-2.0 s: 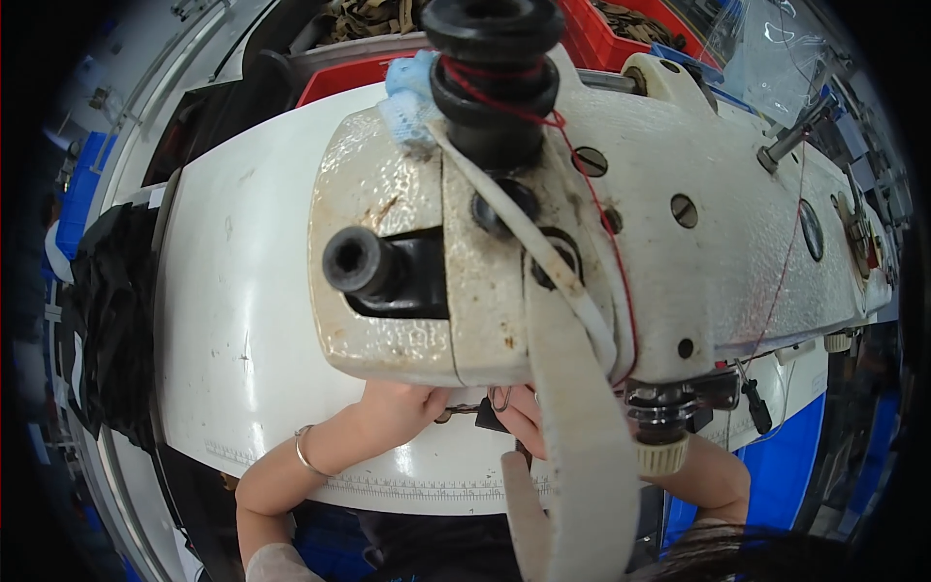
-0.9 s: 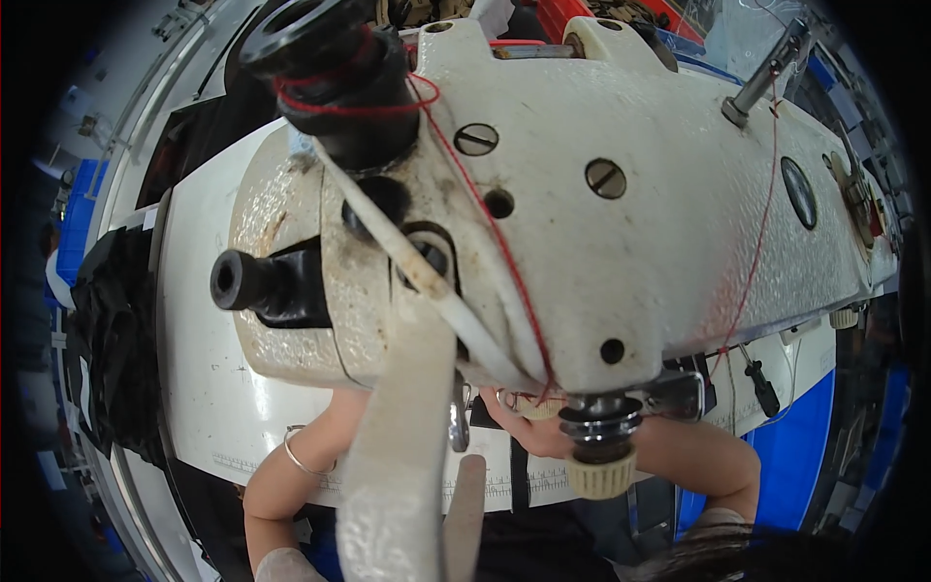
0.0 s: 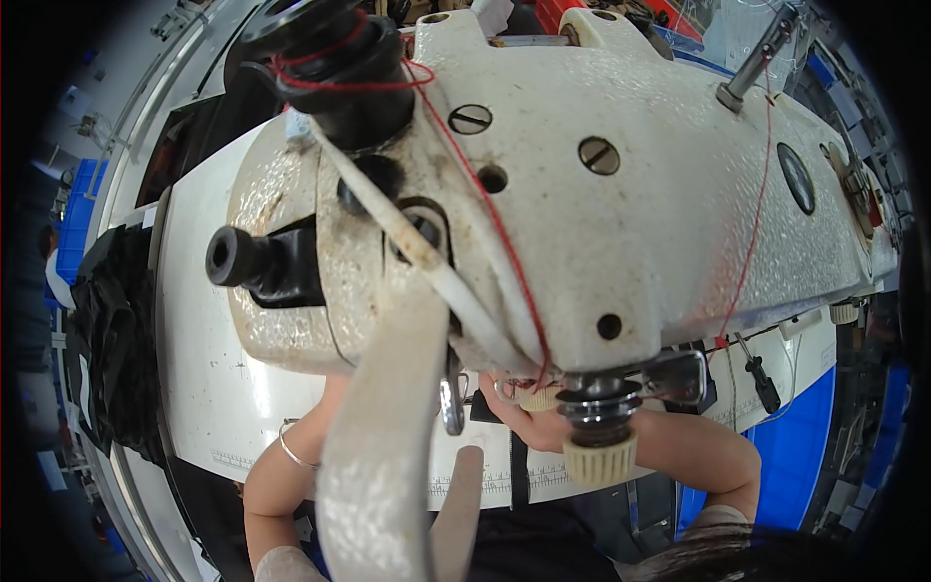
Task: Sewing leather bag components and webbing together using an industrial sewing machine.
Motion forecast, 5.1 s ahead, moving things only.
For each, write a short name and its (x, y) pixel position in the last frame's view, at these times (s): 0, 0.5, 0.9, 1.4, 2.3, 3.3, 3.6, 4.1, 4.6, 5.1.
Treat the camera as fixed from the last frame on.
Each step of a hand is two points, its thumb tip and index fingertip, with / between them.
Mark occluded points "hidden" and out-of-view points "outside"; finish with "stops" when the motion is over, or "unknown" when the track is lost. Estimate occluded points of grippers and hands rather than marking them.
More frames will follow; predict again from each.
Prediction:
black fabric pouch with zipper: (486, 407) hidden hidden hidden (479, 404) (329, 267) (349, 328) (349, 342) (360, 351) (360, 352)
left hand: (442, 367)/(444, 352) (432, 393)/(452, 371) (427, 390)/(449, 369) (434, 400)/(456, 372) (431, 395)/(461, 364) (421, 380)/(438, 353) (403, 447)/(404, 422) (387, 431)/(386, 409) (398, 446)/(394, 424) (405, 455)/(402, 434)
right hand: (518, 400)/(517, 391) (529, 410)/(529, 404) (526, 416)/(533, 413) (525, 410)/(525, 401) (529, 358)/(534, 363) (508, 390)/(481, 364) (499, 488)/(456, 464) (469, 502)/(452, 474) (450, 479)/(443, 457) (451, 478)/(443, 461)

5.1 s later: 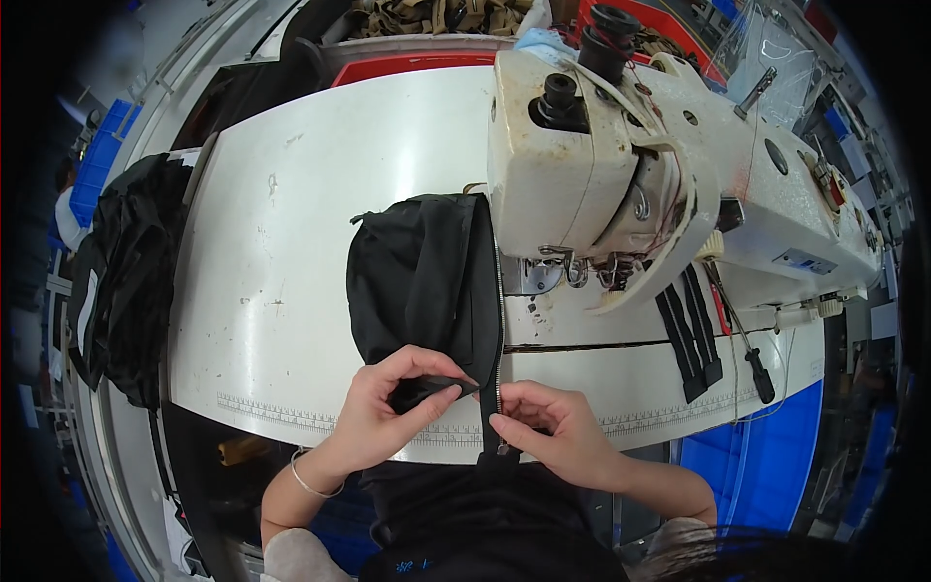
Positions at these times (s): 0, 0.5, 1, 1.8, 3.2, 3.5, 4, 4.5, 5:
black fabric pouch with zipper: (425, 291) (424, 292) (425, 293) (402, 381) (406, 405) (407, 404) (419, 417) (418, 371) (403, 346)
left hand: (452, 397)/(454, 374) (459, 419)/(467, 408) (473, 436)/(476, 422) (481, 407)/(477, 390) (471, 448)/(474, 432) (469, 444)/(475, 431) (385, 357)/(384, 344) (427, 281)/(427, 257) (459, 468)/(471, 443)
right hand: (495, 423)/(484, 410) (499, 422)/(485, 414) (505, 418)/(487, 410) (526, 428)/(521, 429) (521, 466)/(521, 457) (521, 464)/(522, 454) (544, 446)/(548, 436) (513, 444)/(501, 424) (510, 459)/(488, 454)

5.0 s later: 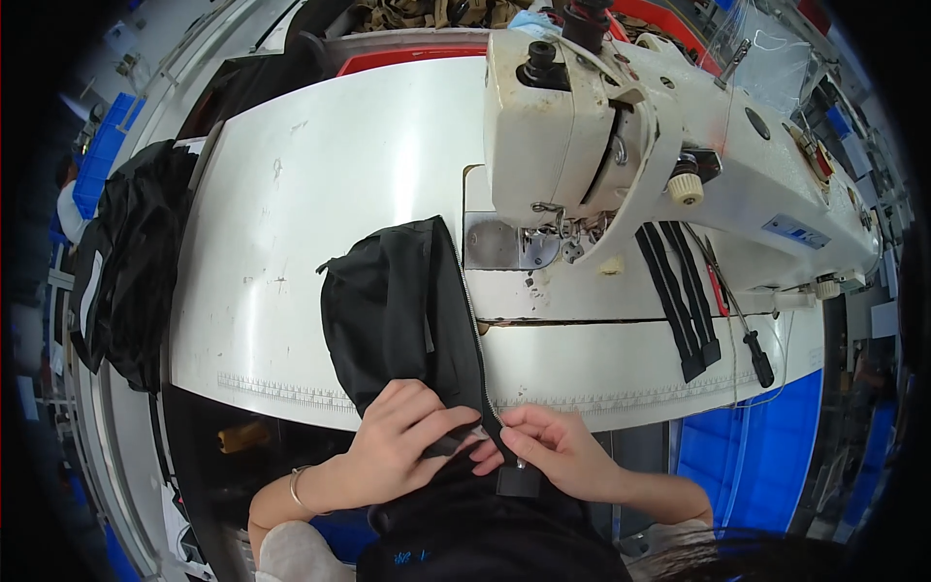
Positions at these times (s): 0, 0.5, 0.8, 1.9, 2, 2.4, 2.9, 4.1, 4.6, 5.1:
black fabric pouch with zipper: (402, 320) (401, 322) (401, 321) (426, 301) (422, 296) (425, 296) (417, 284) (455, 349) (454, 347) (447, 305)
left hand: (456, 445)/(469, 417) (441, 406)/(446, 401) (429, 392)/(436, 392) (380, 340)/(383, 340) (397, 354)/(400, 348) (438, 377)/(431, 361) (414, 374)/(407, 363) (485, 273)/(498, 252) (483, 273)/(497, 249) (511, 424)/(508, 392)
right hand: (507, 434)/(485, 430) (504, 447)/(474, 427) (507, 449)/(474, 430) (514, 445)/(478, 393) (500, 439)/(470, 374) (477, 396)/(461, 361) (485, 378)/(470, 324) (543, 347)/(521, 316) (543, 354)/(521, 329) (566, 305)/(556, 293)

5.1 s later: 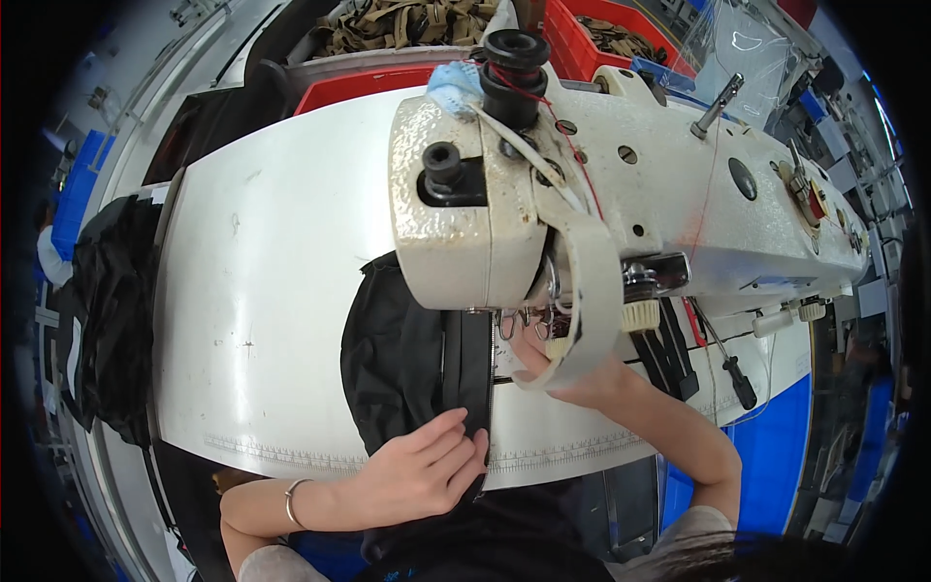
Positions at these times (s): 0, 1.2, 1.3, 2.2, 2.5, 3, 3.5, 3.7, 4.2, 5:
black fabric pouch with zipper: (413, 364) (382, 351) (375, 347) (372, 374) (372, 377) (354, 363) (372, 375) (370, 378) (374, 376) (379, 344)
left hand: (484, 478)/(478, 450) (457, 386)/(463, 347) (452, 379)/(456, 347) (458, 404)/(474, 371) (456, 400)/(472, 375) (449, 377)/(470, 347) (438, 417)/(461, 386) (438, 413)/(460, 385) (462, 400)/(474, 377) (453, 400)/(463, 382)
right hand: (537, 350)/(525, 340) (517, 388)/(506, 373) (514, 389)/(502, 375) (512, 408)/(502, 386) (515, 409)/(508, 389) (527, 411)/(516, 385) (514, 420)/(510, 402) (515, 425)/(509, 406) (516, 409)/(508, 388) (524, 411)/(492, 394)

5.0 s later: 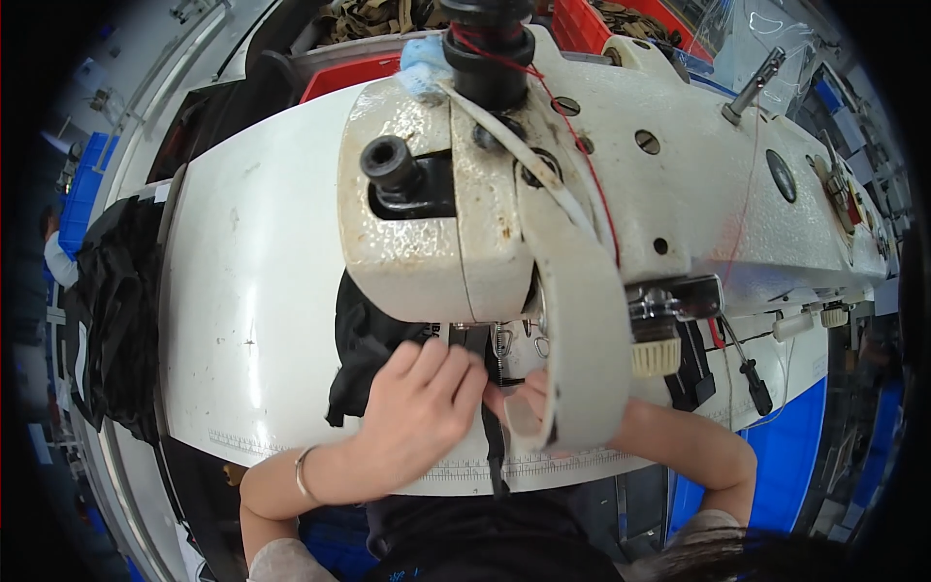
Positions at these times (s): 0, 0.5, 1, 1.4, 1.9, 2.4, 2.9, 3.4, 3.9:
black fabric pouch with zipper: (378, 342) (403, 338) (368, 313) (406, 378) (373, 417) (363, 366) (415, 374) (419, 361) (495, 373)
left hand: (454, 402)/(465, 384) (412, 449)/(420, 424) (339, 266)/(351, 269) (465, 461)/(476, 443) (468, 462)/(482, 447) (467, 470)/(481, 453) (469, 465)/(483, 448) (468, 417)/(485, 389) (462, 355)/(477, 339)
right hand: (530, 412)/(496, 394) (521, 502)/(491, 448) (518, 479)/(508, 457) (522, 490)/(514, 463) (520, 491)/(512, 464) (527, 494)/(517, 467) (524, 492)/(515, 465) (527, 448)/(511, 413) (528, 390)/(510, 365)

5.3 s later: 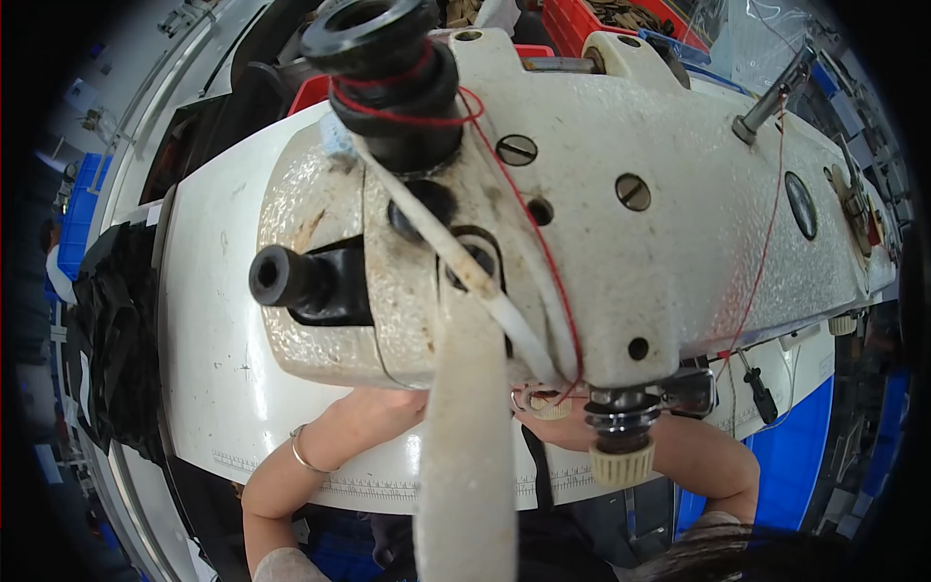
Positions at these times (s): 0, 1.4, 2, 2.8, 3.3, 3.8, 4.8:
black fabric pouch with zipper: (535, 451) (334, 265) (364, 360) (365, 390) (383, 420) (381, 436) (308, 367)
left hand: (440, 399)/(461, 369) (431, 383)/(449, 348) (454, 435)/(475, 422) (451, 461)/(466, 452) (441, 437)/(450, 426) (411, 427)/(410, 407) (438, 395)/(442, 347)
right hand: (529, 410)/(532, 405) (524, 372)/(513, 355) (487, 466)/(484, 473) (489, 489)/(468, 472) (484, 483)/(503, 493) (493, 477)/(523, 496) (456, 393)/(461, 344)

